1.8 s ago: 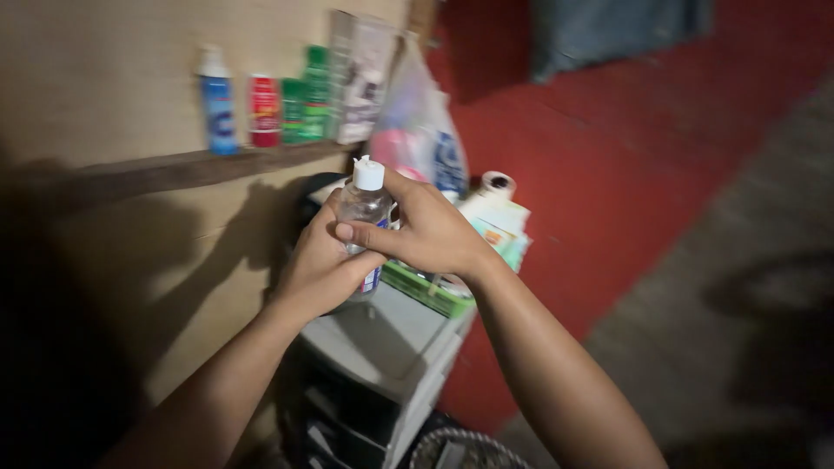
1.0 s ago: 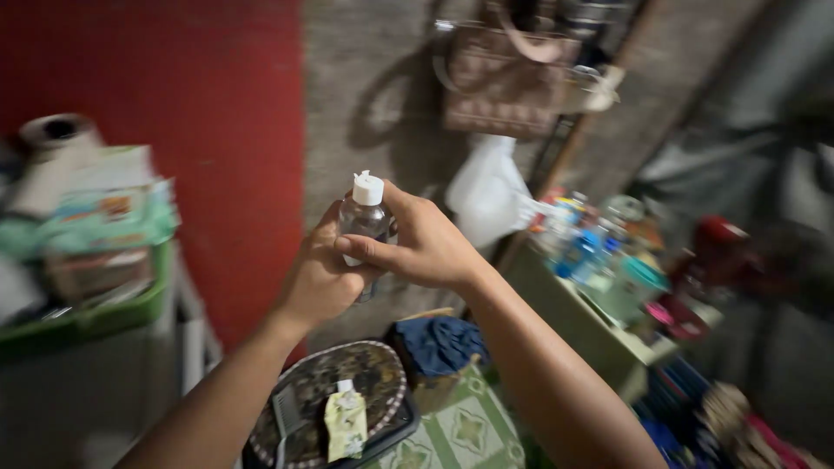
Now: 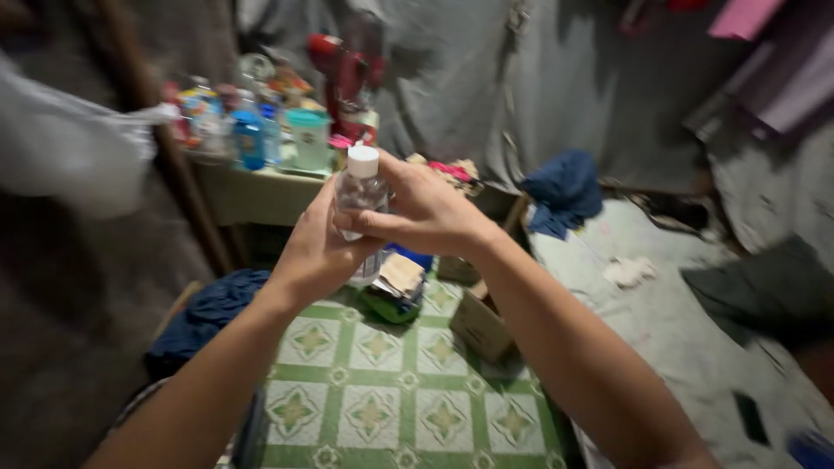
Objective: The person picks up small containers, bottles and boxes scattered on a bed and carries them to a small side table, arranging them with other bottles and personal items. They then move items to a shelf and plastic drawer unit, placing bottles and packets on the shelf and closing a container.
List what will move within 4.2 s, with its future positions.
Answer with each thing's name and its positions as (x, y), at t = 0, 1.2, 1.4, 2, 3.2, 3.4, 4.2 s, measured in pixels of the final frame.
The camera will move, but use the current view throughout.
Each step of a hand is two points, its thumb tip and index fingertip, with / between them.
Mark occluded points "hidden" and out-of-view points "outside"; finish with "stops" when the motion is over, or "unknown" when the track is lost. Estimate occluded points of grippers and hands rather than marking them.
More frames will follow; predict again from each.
clear plastic bottle with white cap: (361, 210) (582, 94) (608, 89) (671, 121) (664, 220) (656, 232) (646, 252)
left hand: (386, 237)/(370, 184) (574, 150)/(569, 119) (601, 140)/(595, 113) (638, 168)/(630, 143) (627, 211)/(620, 211) (625, 217)/(618, 218) (616, 228)/(609, 229)
right hand: (347, 224)/(353, 169) (556, 131)/(560, 110) (582, 123)/(587, 103) (649, 148)/(655, 134) (652, 235)/(659, 226) (646, 245)/(653, 236) (641, 267)/(646, 257)

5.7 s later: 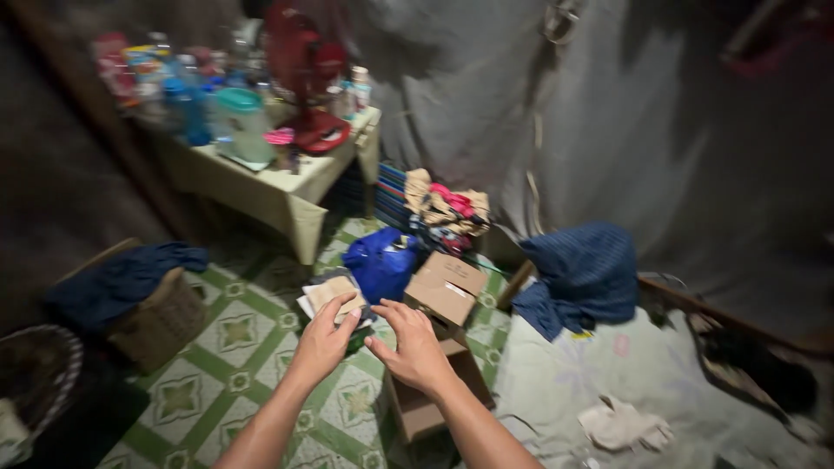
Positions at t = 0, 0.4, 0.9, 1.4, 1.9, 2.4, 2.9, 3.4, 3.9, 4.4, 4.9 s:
left hand: (354, 312)/(351, 296) (216, 347)/(203, 337) (68, 397)/(53, 396) outside outside outside outside outside outside outside outside
right hand: (370, 343)/(375, 311) (264, 348)/(266, 318) (110, 385)/(104, 355) outside outside outside outside outside outside outside outside

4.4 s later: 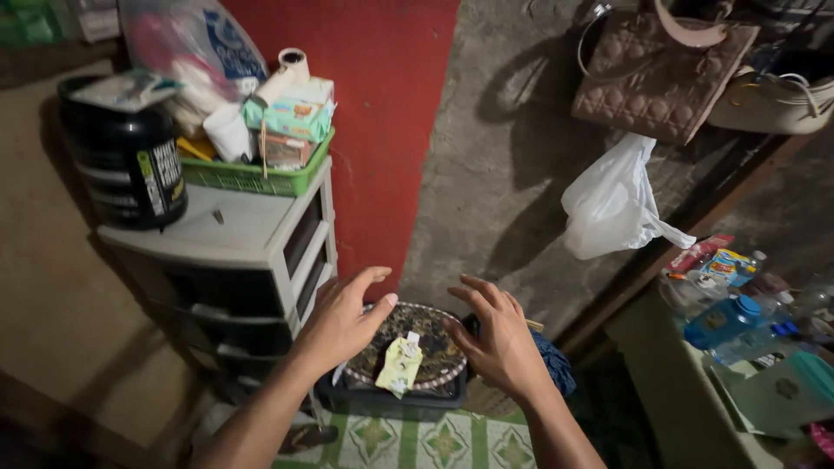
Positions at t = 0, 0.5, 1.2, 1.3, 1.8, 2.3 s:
left hand: (392, 298)/(384, 272) (313, 253)/(313, 225) (204, 211)/(207, 179) (187, 197)/(192, 168) (43, 97)/(48, 72) outside
right hand: (448, 326)/(454, 291) (355, 279)/(370, 244) (255, 234)/(269, 197) (233, 221)/(247, 183) (97, 140)/(113, 107) outside

